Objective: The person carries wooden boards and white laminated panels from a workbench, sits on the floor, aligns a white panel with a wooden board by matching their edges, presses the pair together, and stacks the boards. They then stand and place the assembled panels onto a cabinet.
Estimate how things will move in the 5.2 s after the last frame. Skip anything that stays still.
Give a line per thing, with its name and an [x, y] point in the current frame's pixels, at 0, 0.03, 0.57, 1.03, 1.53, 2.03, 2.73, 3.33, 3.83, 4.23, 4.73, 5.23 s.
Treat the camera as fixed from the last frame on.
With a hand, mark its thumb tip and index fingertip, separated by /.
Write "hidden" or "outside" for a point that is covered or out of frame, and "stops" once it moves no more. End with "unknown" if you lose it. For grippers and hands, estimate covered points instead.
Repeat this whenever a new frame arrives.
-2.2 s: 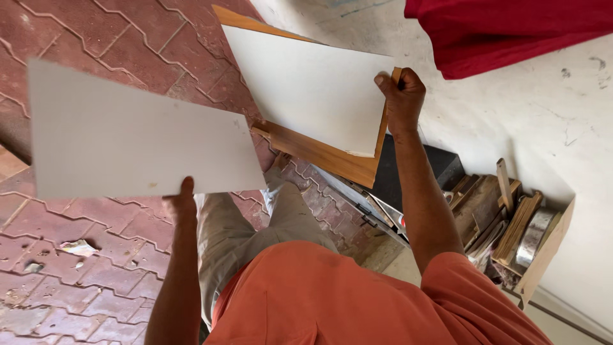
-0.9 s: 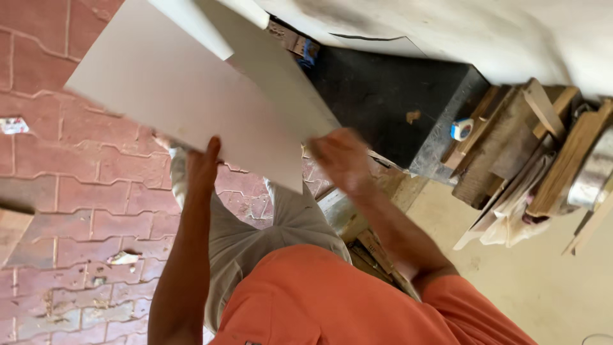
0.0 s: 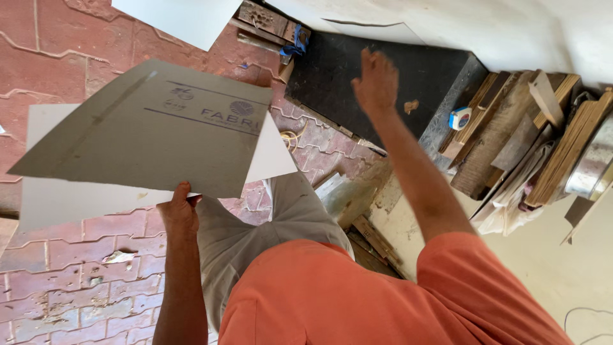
white rectangular laminate panel: [105, 196] [108, 198] [139, 208] [146, 211] [134, 220] [114, 228] [136, 218] [132, 221] [20, 249] outside outside hidden
wood-grain laminate sheet with grey printed back: [158, 129] [154, 132] [179, 146] [183, 149] [171, 151] [143, 152] [172, 153] [165, 146] [75, 115] outside outside hidden
white laminate offcut with curved edge: [374, 33] [374, 33] [368, 33] [367, 28] [350, 14] [303, 10] [340, 18] [318, 62] [318, 62] [318, 62] [318, 62] hidden
left hand: [185, 183]/[176, 175] [186, 183]/[175, 174] [208, 186]/[197, 180] [217, 191]/[211, 187] [205, 195]/[197, 190] [187, 199]/[180, 193] [209, 196]/[202, 192] [204, 195]/[200, 190] [148, 215]/[144, 201] [55, 238]/[58, 211] outside unknown
right hand: [353, 81]/[363, 52] [363, 72]/[370, 43] [391, 50]/[391, 34] [402, 37]/[400, 35] outside outside outside [335, 61]/[333, 37] [204, 228]/[157, 190] [149, 231]/[95, 204] outside unknown

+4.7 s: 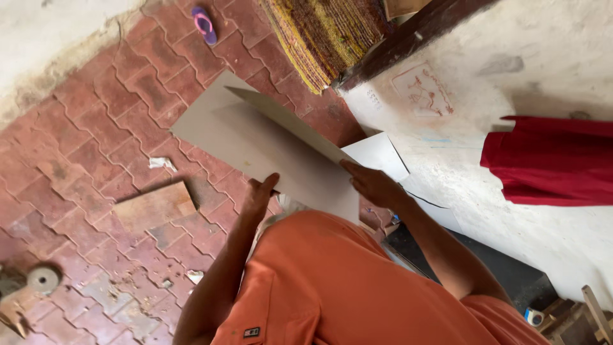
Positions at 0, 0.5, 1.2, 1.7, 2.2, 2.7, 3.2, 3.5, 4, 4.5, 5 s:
white rectangular laminate panel: [259, 149] [217, 20] outside outside outside [386, 10] [394, 17] [399, 16] [399, 10] [394, 15] [392, 21]
wood-grain laminate sheet with grey printed back: [292, 125] [359, 42] [386, 9] outside [369, 20] [353, 62] [368, 61] [399, 29] stops
left hand: [275, 177]/[277, 178] [222, 84]/[219, 76] outside outside outside outside outside outside outside outside outside
right hand: [353, 183]/[345, 162] [395, 72]/[394, 55] [380, 48]/[391, 40] [366, 34]/[369, 36] [344, 37]/[353, 42] [345, 81]/[352, 86] [370, 92]/[377, 96] [393, 53]/[400, 53] [375, 46]/[381, 56] [383, 45]/[389, 53] [385, 47]/[394, 52]

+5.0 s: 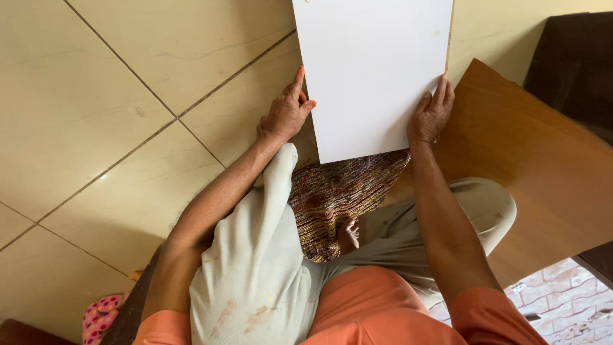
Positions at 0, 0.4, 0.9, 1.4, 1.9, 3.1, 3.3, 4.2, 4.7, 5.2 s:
white rectangular laminate panel: [374, 62] [369, 85] [360, 83] [361, 81] [366, 76] [361, 73] [365, 67] [355, 75] [350, 65] [343, 66]
left hand: [315, 101]/[301, 60] [315, 136]/[303, 91] [312, 138]/[300, 96] [313, 139]/[300, 96] [315, 138]/[303, 95] [316, 139]/[312, 101] [319, 128]/[311, 102] unknown
right hand: [431, 86]/[449, 65] [428, 83]/[446, 66] [423, 88]/[441, 70] [421, 89]/[438, 72] [424, 90]/[444, 71] [416, 87]/[423, 52] [379, 87]/[406, 36] [364, 94]/[396, 23] [356, 97]/[391, 26] [355, 98]/[388, 24]

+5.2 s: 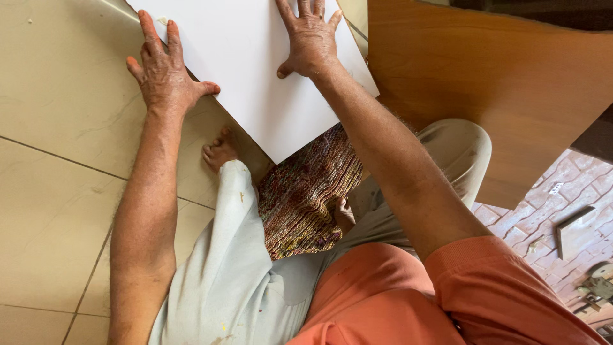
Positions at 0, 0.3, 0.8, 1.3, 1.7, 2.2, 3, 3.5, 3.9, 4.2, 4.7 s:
white rectangular laminate panel: [254, 53] [251, 48] [266, 56] [288, 28] outside outside [288, 13] [289, 10] [287, 5] stops
right hand: [282, 78]/outside [283, 75]/outside [290, 70]/outside [307, 58]/outside [320, 45]/outside [320, 44]/outside [317, 50]/outside [317, 46]/outside [317, 37]/outside [321, 34]/outside [330, 24]/outside

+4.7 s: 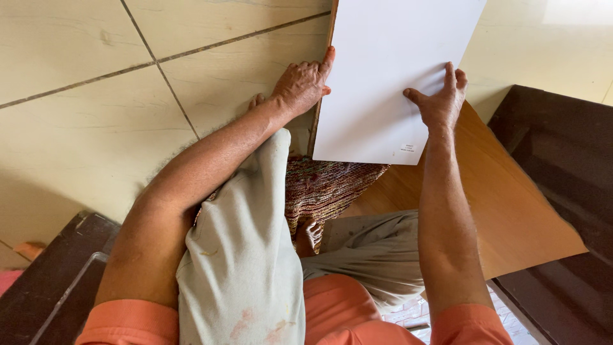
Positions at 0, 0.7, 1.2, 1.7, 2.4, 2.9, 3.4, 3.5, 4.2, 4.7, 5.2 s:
white rectangular laminate panel: [395, 58] [394, 58] [391, 61] [377, 77] [370, 75] [368, 96] [374, 105] [378, 102] [388, 95] [371, 92] [357, 81]
left hand: [330, 92]/[332, 43] [330, 93]/[331, 45] [327, 94]/[327, 46] [322, 95]/[321, 43] [316, 103]/[315, 46] [318, 106]/[317, 50] [330, 104]/[318, 79] [336, 101]/[325, 73] [325, 143]/[314, 130] [321, 137]/[304, 134] [307, 135]/[299, 127]
right hand: [403, 94]/[450, 64] [401, 97]/[446, 67] [385, 100]/[444, 62] [380, 98]/[441, 60] [375, 100]/[437, 60] [385, 98]/[440, 58] [398, 102]/[449, 62] [402, 103]/[455, 60] [409, 104]/[463, 58] [388, 103]/[444, 78] [368, 100]/[417, 86]

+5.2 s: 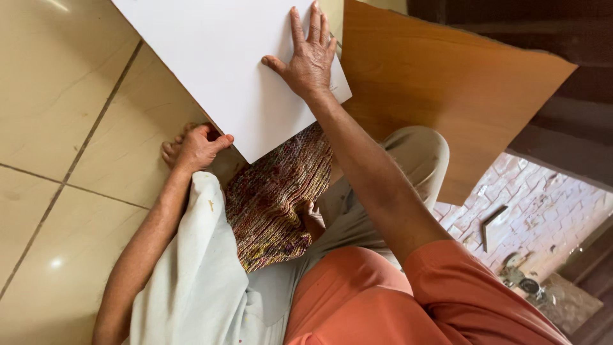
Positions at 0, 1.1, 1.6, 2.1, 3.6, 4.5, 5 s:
white rectangular laminate panel: [239, 53] [257, 4] [256, 5] [259, 43] [240, 65] [226, 40] [234, 46]
left hand: [236, 135]/[228, 131] [209, 70]/[210, 77] [206, 68]/[208, 78] [204, 72]/[203, 81] [195, 98]/[187, 113] [177, 78]/[178, 87] [182, 75]/[180, 85]
right hand: [266, 61]/[298, 10] [287, 46]/outside [290, 46]/outside [291, 44]/outside [263, 52]/[292, 9] [262, 55]/outside [276, 47]/outside

